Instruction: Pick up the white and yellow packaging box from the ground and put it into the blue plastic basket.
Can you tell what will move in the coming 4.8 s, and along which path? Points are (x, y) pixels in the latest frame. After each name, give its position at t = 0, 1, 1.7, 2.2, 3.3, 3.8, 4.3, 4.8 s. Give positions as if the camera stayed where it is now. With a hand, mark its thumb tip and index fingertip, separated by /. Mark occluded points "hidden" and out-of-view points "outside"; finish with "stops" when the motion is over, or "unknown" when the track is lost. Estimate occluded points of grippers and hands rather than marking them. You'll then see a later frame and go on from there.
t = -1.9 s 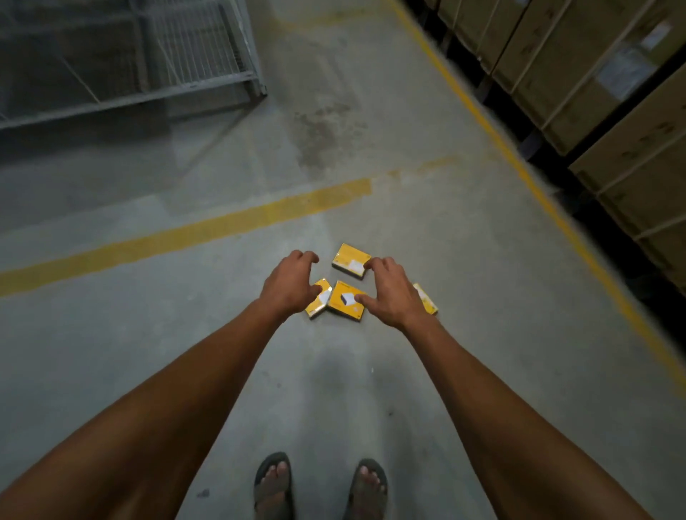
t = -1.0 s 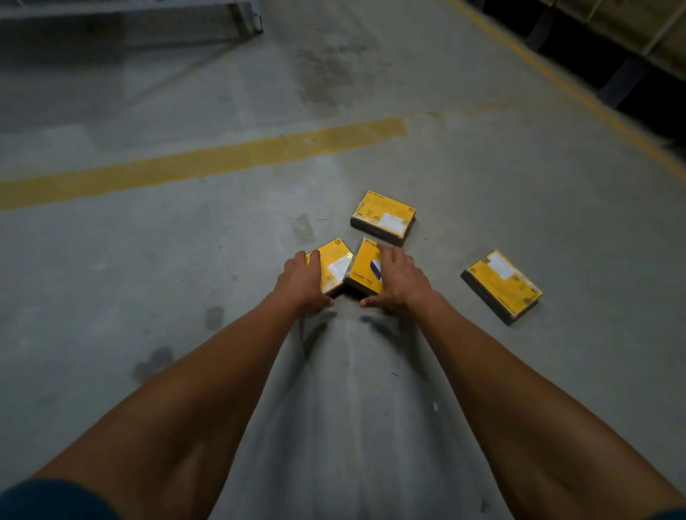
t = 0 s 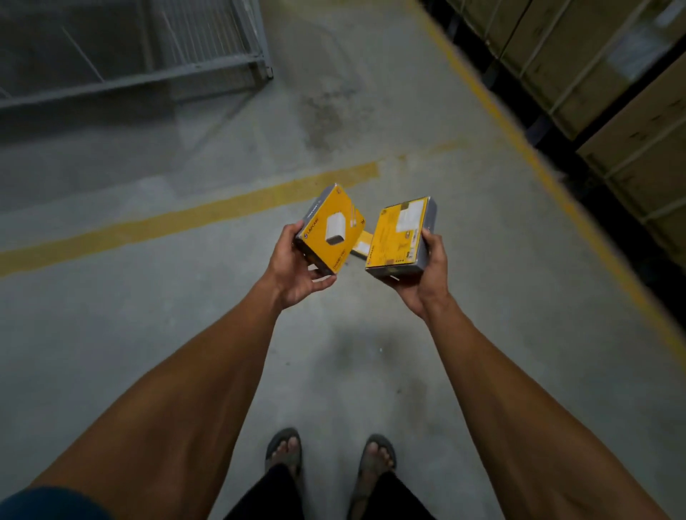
yellow and white packaging box: (330, 228) hidden hidden outside outside outside outside outside
yellow and white packaging box: (400, 237) hidden hidden outside outside outside outside outside

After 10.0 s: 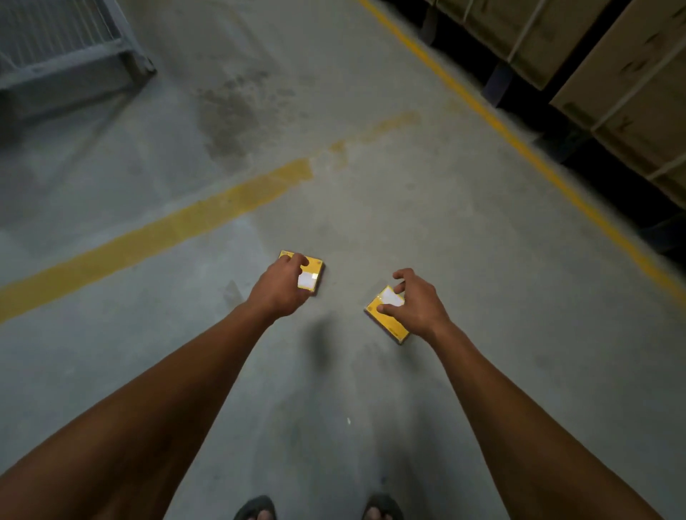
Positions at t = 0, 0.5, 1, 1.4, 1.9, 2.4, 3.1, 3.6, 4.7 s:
yellow and white packaging box: (304, 272) (297, 270) (308, 273) (311, 256) (231, 67) hidden hidden hidden hidden
yellow and white packaging box: (389, 314) (387, 317) (390, 302) (407, 271) (496, 60) hidden hidden hidden hidden
left hand: (308, 294)/(305, 266) (308, 303)/(312, 259) (316, 289)/(309, 247) (294, 236)/(316, 244) outside unknown
right hand: (376, 309)/(395, 278) (368, 331)/(384, 283) (369, 303)/(395, 264) (422, 255)/(395, 259) outside/(505, 33) unknown

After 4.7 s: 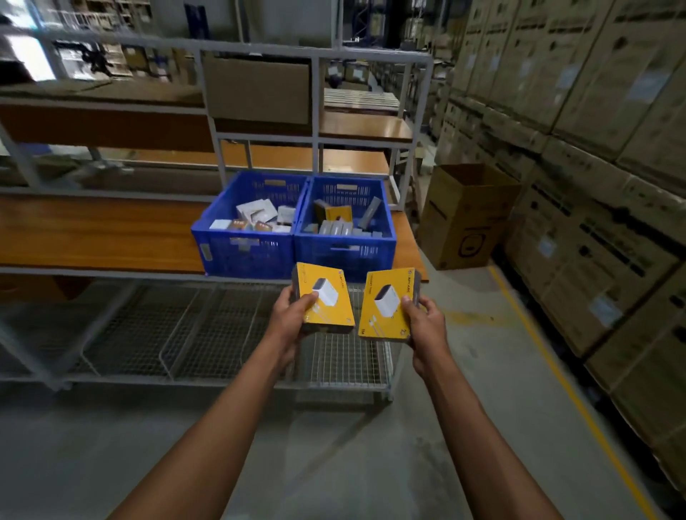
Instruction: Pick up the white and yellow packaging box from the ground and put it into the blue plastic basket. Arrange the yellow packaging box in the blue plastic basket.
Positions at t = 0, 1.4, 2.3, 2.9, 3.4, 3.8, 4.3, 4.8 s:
yellow and white packaging box: (324, 297) (331, 224) (332, 231) stops
yellow and white packaging box: (388, 303) (364, 238) stops
yellow and white packaging box: (320, 209) (320, 209) (320, 209) (322, 204) (344, 206) (343, 194) (348, 187) (350, 178)
left hand: (314, 294)/(310, 285) (336, 207)/(333, 206) (341, 204)/(340, 200) (339, 202)/(341, 206) (336, 202)/(337, 194) (332, 182)/(330, 182) (341, 193)/(340, 182) (344, 191)/(341, 178)
right hand: (403, 298)/(409, 295) (352, 214)/(357, 218) (344, 209)/(350, 195) (349, 213)/(358, 221) (351, 204)/(352, 201) (347, 194)/(354, 189) (355, 181)/(354, 189) (356, 192)/(355, 190)

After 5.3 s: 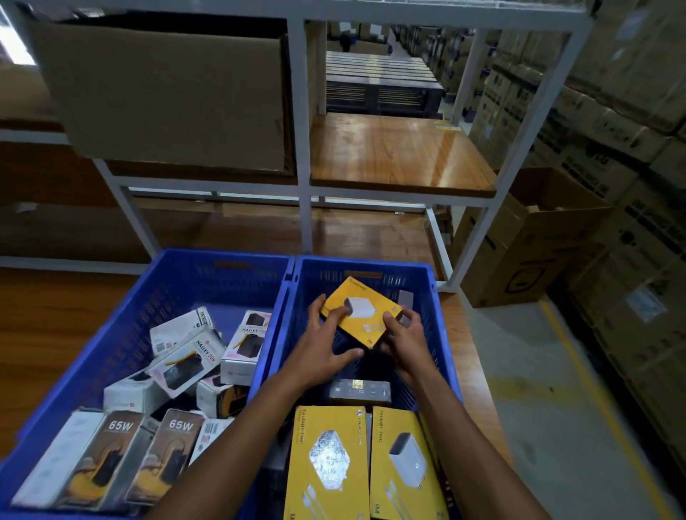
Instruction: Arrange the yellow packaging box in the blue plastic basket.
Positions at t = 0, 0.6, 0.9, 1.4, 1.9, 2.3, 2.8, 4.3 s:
yellow and white packaging box: (405, 301) (405, 301) (405, 301) (405, 301) (401, 304) (373, 311) (364, 322) (390, 308)
yellow and white packaging box: (361, 311) (334, 324) (335, 325) (331, 320) stops
left hand: (362, 351)/(350, 310) (353, 356)/(352, 350) (351, 349)/(341, 365) (353, 346)/(343, 362) (354, 344)/(346, 360) (347, 324)/(337, 305) (346, 314)/(322, 284) (379, 351)/(371, 299)
right hand: (386, 315)/(397, 309) (354, 334)/(361, 316) (356, 352)/(362, 348) (355, 348)/(355, 327) (388, 331)/(406, 302) (413, 303)/(422, 290) (384, 329)/(384, 322) (392, 341)/(410, 313)

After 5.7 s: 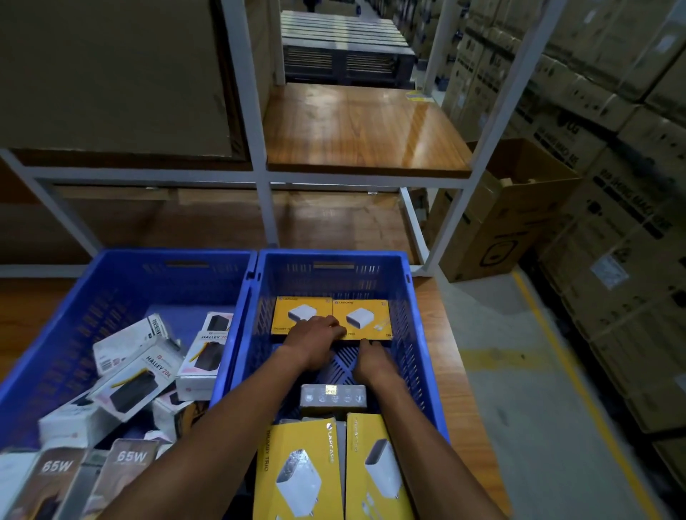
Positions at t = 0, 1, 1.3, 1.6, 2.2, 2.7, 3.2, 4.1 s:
yellow and white packaging box: (333, 398) (333, 398) (333, 398) (333, 398) (325, 384) (336, 339) (336, 307) (326, 368)
yellow and white packaging box: (361, 319) (363, 310) (361, 310) (361, 322) (351, 362) stops
left hand: (328, 349)/(342, 331) (330, 338)/(342, 317) (330, 334)/(343, 316) (342, 331)/(346, 315) (313, 328)/(317, 327) (320, 336)/(314, 306) (313, 323)/(292, 290) (311, 386)/(310, 360)
right hand: (361, 368)/(364, 348) (370, 369)/(376, 342) (369, 369)/(375, 342) (365, 368)/(372, 346) (325, 380)/(328, 371) (362, 322)/(355, 313) (353, 335)/(360, 318) (345, 353)/(362, 346)

